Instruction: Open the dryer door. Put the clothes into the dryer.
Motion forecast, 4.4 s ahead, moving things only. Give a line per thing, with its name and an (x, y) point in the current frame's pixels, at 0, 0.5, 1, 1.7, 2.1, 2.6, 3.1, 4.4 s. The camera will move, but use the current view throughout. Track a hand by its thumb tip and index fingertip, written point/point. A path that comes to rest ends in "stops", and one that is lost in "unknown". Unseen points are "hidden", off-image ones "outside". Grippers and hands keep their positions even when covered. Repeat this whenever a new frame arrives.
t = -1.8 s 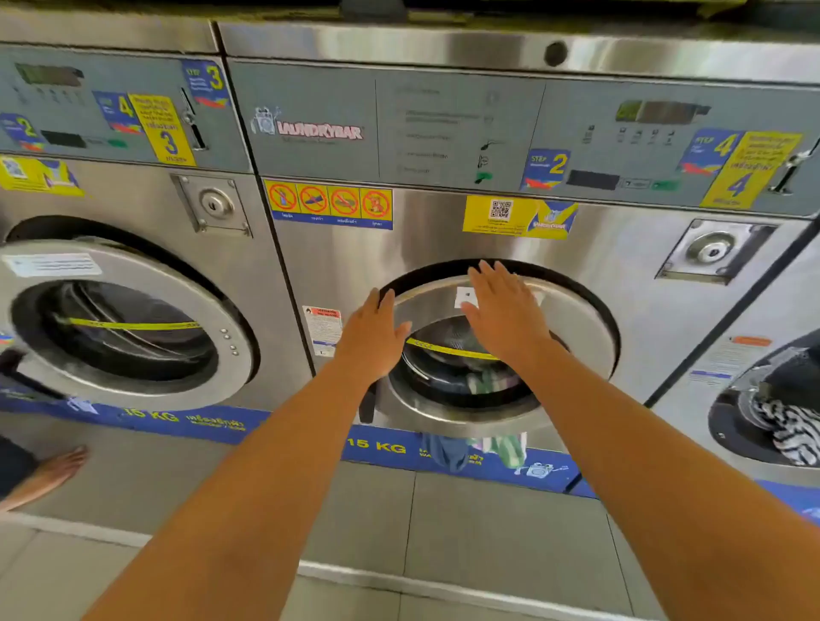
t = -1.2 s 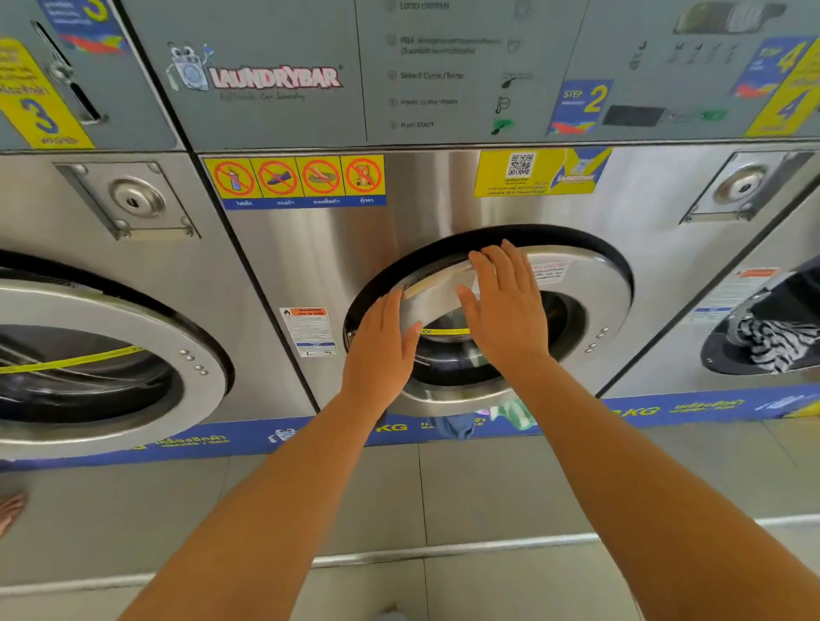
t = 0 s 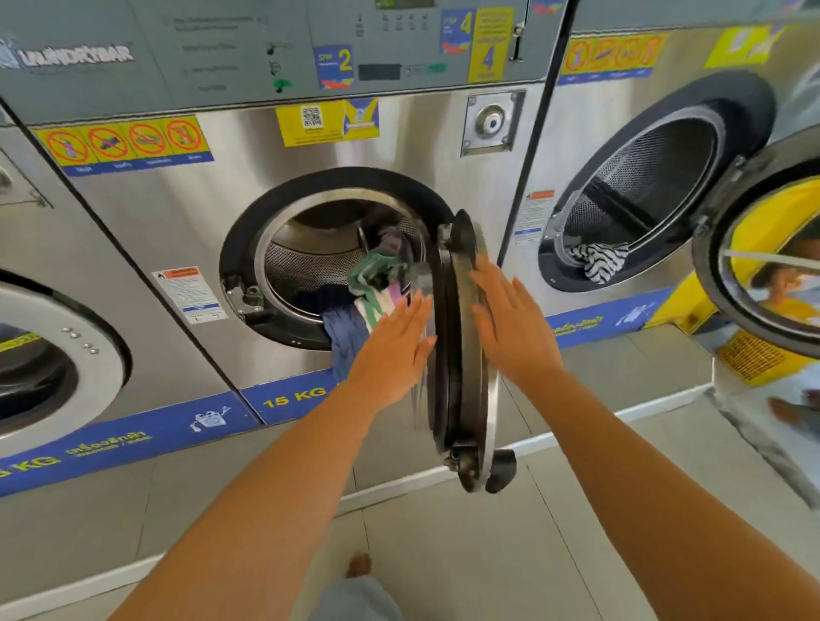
round steel dryer door with glass window: (459, 352) (501, 326) (528, 305) (557, 301) (577, 363) stops
dark blue garment: (341, 327) (341, 327) (341, 327) (341, 327) (341, 327) (341, 327) (337, 292) (330, 270)
green and white striped towel: (374, 284) (374, 284) (374, 284) (374, 284) (374, 284) (374, 284) (354, 257) (348, 242)
left hand: (430, 337)/(425, 297) (496, 321)/(506, 284) (534, 308)/(551, 272) (517, 302)/(513, 264) (412, 322)/(399, 295) (353, 329)/(339, 313) (363, 329)/(349, 302) (318, 283)/(315, 263)
right hand: (481, 303)/(475, 268) (567, 318)/(567, 270) (585, 292)/(635, 269) (582, 279)/(627, 248) (450, 304)/(463, 279) (380, 319)/(384, 300) (371, 321)/(370, 295) (371, 271)/(372, 260)

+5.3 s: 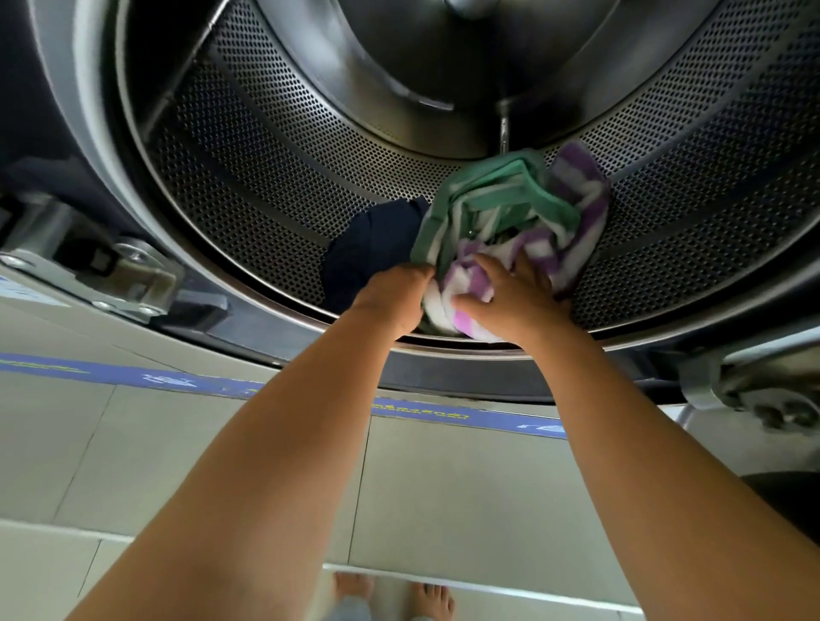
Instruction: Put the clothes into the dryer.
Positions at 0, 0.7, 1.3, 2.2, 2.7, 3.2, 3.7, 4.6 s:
dark blue garment: (372, 250) (411, 252) (411, 252) (392, 257) (328, 205) (362, 231) (359, 232) (361, 244)
green and white striped towel: (487, 205) (417, 233) (436, 232) (466, 235) (455, 232) (438, 265) (444, 256) (457, 264)
purple and white striped towel: (545, 237) (515, 247) (574, 226) (580, 239) stops
left hand: (415, 297)/(431, 276) (342, 238)/(347, 233) (407, 300)/(394, 242) (385, 304)/(408, 276) (296, 248)/(285, 238) (355, 274)/(346, 234) (337, 281)/(338, 241) (299, 569)/(284, 426)
right hand: (458, 298)/(474, 254) (541, 235)/(580, 197) (554, 257)/(568, 233) (503, 261)/(492, 221) (480, 244)/(471, 219) (467, 242)/(471, 204) (438, 296)/(435, 262) outside/(566, 503)

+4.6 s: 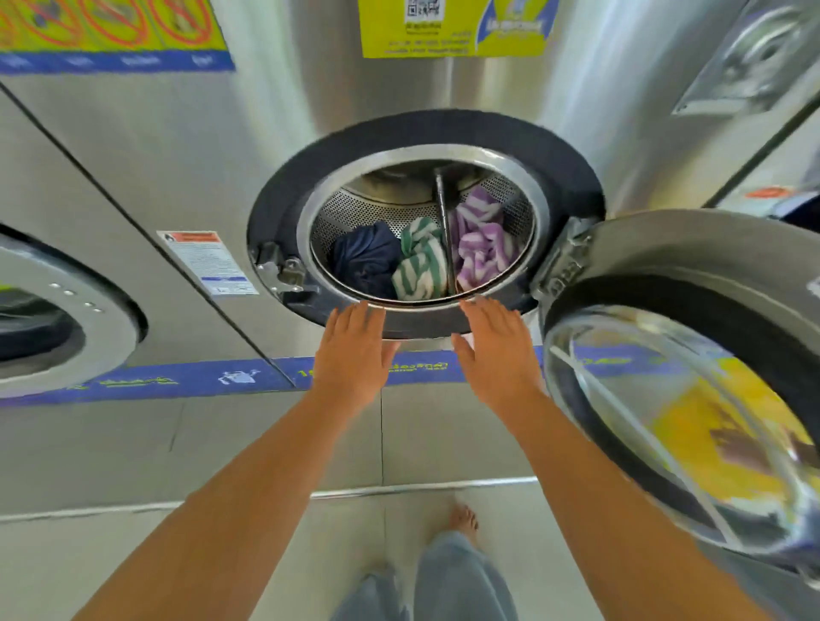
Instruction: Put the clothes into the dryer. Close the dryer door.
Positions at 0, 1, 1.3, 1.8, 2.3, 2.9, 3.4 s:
round steel dryer door with glass window: (692, 391) (744, 427) (742, 442) (648, 486) (530, 405) (454, 306) (432, 257)
left hand: (393, 340)/(377, 306) (728, 564)/(670, 477) (786, 600)/(719, 503) outside/(713, 531) (486, 504)/(473, 445) (345, 341)/(303, 279) (330, 256)/(284, 200)
right hand: (457, 334)/(467, 301) outside outside outside/(819, 430) (572, 437)/(564, 355) (405, 298)/(410, 216) (370, 233)/(382, 147)

